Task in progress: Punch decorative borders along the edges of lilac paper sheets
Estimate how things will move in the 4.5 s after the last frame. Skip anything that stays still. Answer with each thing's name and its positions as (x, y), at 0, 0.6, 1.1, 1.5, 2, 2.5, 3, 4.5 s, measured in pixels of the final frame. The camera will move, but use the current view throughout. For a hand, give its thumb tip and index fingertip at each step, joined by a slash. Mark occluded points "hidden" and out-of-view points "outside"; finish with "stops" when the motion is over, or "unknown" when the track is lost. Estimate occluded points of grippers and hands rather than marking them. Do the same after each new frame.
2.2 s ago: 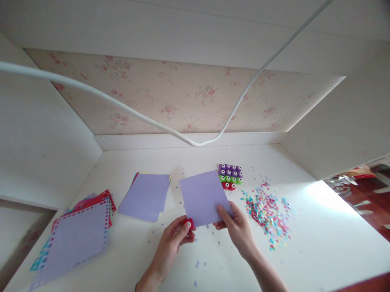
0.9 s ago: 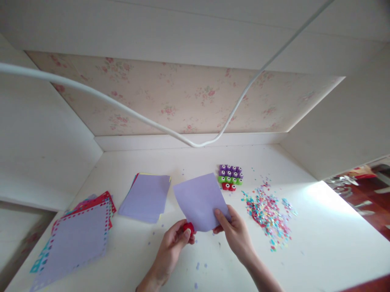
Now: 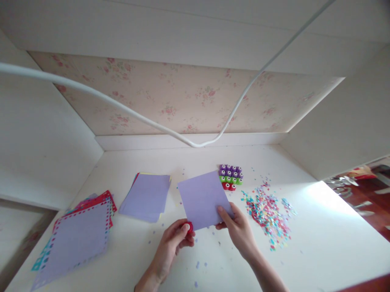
lilac paper sheet: (204, 200) (205, 202) (207, 203) (212, 210) (202, 216) stops
red craft punch: (189, 228) (186, 226) (188, 226) (182, 227) (194, 237) (219, 229) (245, 207) (234, 190)
cluster of purple and green craft punches: (230, 174) (230, 174) (230, 174) (230, 174) (230, 174) (230, 174) (234, 171) (190, 156)
left hand: (188, 225)/(192, 225) (189, 223)/(192, 220) (189, 222)/(191, 220) (183, 223)/(185, 226) (195, 230)/(199, 232) (205, 231)/(204, 220) (247, 196)/(250, 181) (197, 163)/(199, 153)
right hand: (219, 206)/(217, 209) (219, 208)/(216, 210) (221, 211)/(219, 211) (224, 215)/(223, 215) (213, 242)/(207, 223) (226, 233)/(222, 225) (249, 210)/(247, 206) (221, 156)/(218, 150)

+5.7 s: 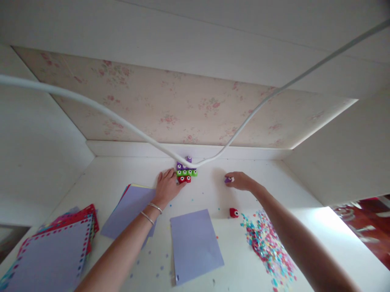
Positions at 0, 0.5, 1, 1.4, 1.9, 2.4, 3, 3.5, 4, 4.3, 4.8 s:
lilac paper sheet: (195, 244) (195, 244) (195, 244) (195, 244) (195, 244) (197, 250) (205, 252) (201, 250) (197, 247) (195, 243) (195, 243)
red craft punch: (188, 179) (189, 179) (189, 179) (190, 183) (173, 248) (168, 249) (172, 253) (174, 255) (176, 261) (177, 265) (176, 266)
purple craft punch: (229, 180) (197, 158) hidden hidden hidden hidden hidden hidden hidden hidden hidden
left hand: (185, 182)/(179, 174) (162, 199)/(161, 192) (137, 244)/(139, 234) (146, 270)/(151, 260) (169, 272)/(173, 250) (168, 263)/(170, 251) (170, 266)/(173, 253) (172, 269)/(176, 255) (173, 279)/(178, 262) (173, 280)/(180, 267) (172, 280)/(179, 268)
right hand: (228, 181)/(225, 176) (196, 161)/(196, 158) (194, 169)/(192, 169) (189, 186)/(185, 184) (188, 250)/(183, 237) (208, 257)/(212, 224) (216, 258)/(212, 244) (210, 257)/(209, 244) (208, 253)/(216, 229) (199, 271)/(193, 253) (198, 270)/(193, 252)

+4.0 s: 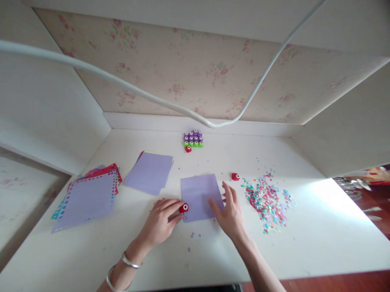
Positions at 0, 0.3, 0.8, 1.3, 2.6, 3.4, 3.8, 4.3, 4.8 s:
red craft punch: (184, 208) (185, 210) (184, 210) (185, 210) (186, 211) (171, 210) (199, 210) (246, 177) (243, 177)
left hand: (182, 215)/(186, 204) (182, 215)/(187, 207) (181, 214)/(187, 208) (181, 215)/(186, 207) (188, 205)/(187, 212) (172, 214)/(177, 205) (190, 218)/(190, 202) (179, 221)/(182, 215) (178, 221)/(183, 216)
right hand: (211, 200)/(218, 184) (202, 211)/(198, 200) (201, 211)/(198, 199) (201, 211)/(198, 200) (202, 211)/(199, 200) (205, 211)/(200, 200) (205, 212)/(200, 206) (247, 178)/(247, 178) (246, 177)/(242, 178)

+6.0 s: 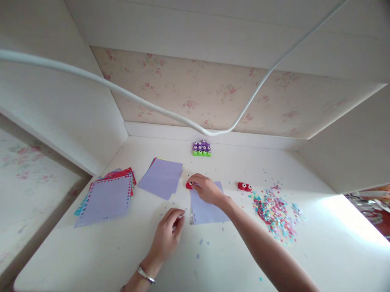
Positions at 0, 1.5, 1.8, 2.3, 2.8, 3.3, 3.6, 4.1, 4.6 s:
red craft punch: (190, 185) (189, 201) (190, 202) (193, 207) (194, 209) stops
left hand: (184, 218)/(187, 215) (189, 205)/(190, 198) (189, 206)/(190, 199) (192, 213)/(194, 201) (192, 214)/(196, 206) (192, 215)/(196, 207) (192, 214)/(197, 207) (197, 207)/(198, 204) (197, 206)/(195, 211)
right hand: (194, 185)/(187, 185) (229, 199)/(231, 191) (225, 199)/(227, 191) (221, 199)/(225, 190) (212, 212)/(208, 203) stops

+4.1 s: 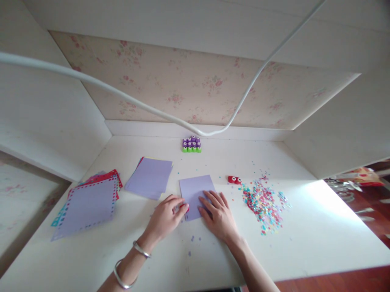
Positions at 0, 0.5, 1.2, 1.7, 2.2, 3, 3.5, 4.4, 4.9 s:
red craft punch: (185, 208) (187, 206) (177, 209) (186, 215) (229, 192) (243, 180) (241, 178) stops
green craft punch: (199, 150) (199, 150) (199, 150) (199, 150) (199, 150) (199, 150) (199, 150) (200, 154) (194, 186)
left hand: (186, 205)/(187, 202) (187, 204)/(186, 209) (178, 204)/(179, 208) (181, 219)/(187, 207) (186, 221)/(188, 210) (182, 221)/(187, 217) (182, 220)/(187, 216) (185, 216)/(187, 205) (185, 208)/(186, 198)
right hand: (202, 208)/(199, 198) (202, 208)/(199, 198) (202, 208)/(199, 198) (195, 220)/(188, 209) (230, 198)/(229, 192) (240, 183)/(242, 178) (237, 181)/(241, 173) (201, 155)/(199, 155) (197, 187)/(193, 179)

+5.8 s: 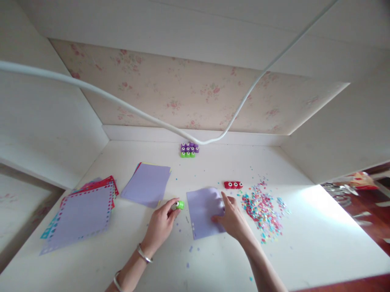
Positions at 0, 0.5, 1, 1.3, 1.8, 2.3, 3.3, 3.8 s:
lilac paper sheet: (206, 213) (208, 215) (209, 205) (204, 206) (203, 205) (205, 204) (200, 205) (199, 204)
left hand: (180, 209)/(180, 201) (180, 210)/(180, 202) (180, 211)/(181, 202) (180, 211)/(181, 202) (180, 212)/(182, 202) (180, 212)/(182, 203) (184, 214)/(185, 203) (181, 215)/(185, 207)
right hand: (215, 216)/(220, 193) (221, 216)/(219, 202) (220, 207)/(219, 197) (214, 208)/(214, 198) (214, 207)/(214, 197) (215, 206)/(216, 196) (211, 207)/(211, 197) (205, 215)/(202, 205)

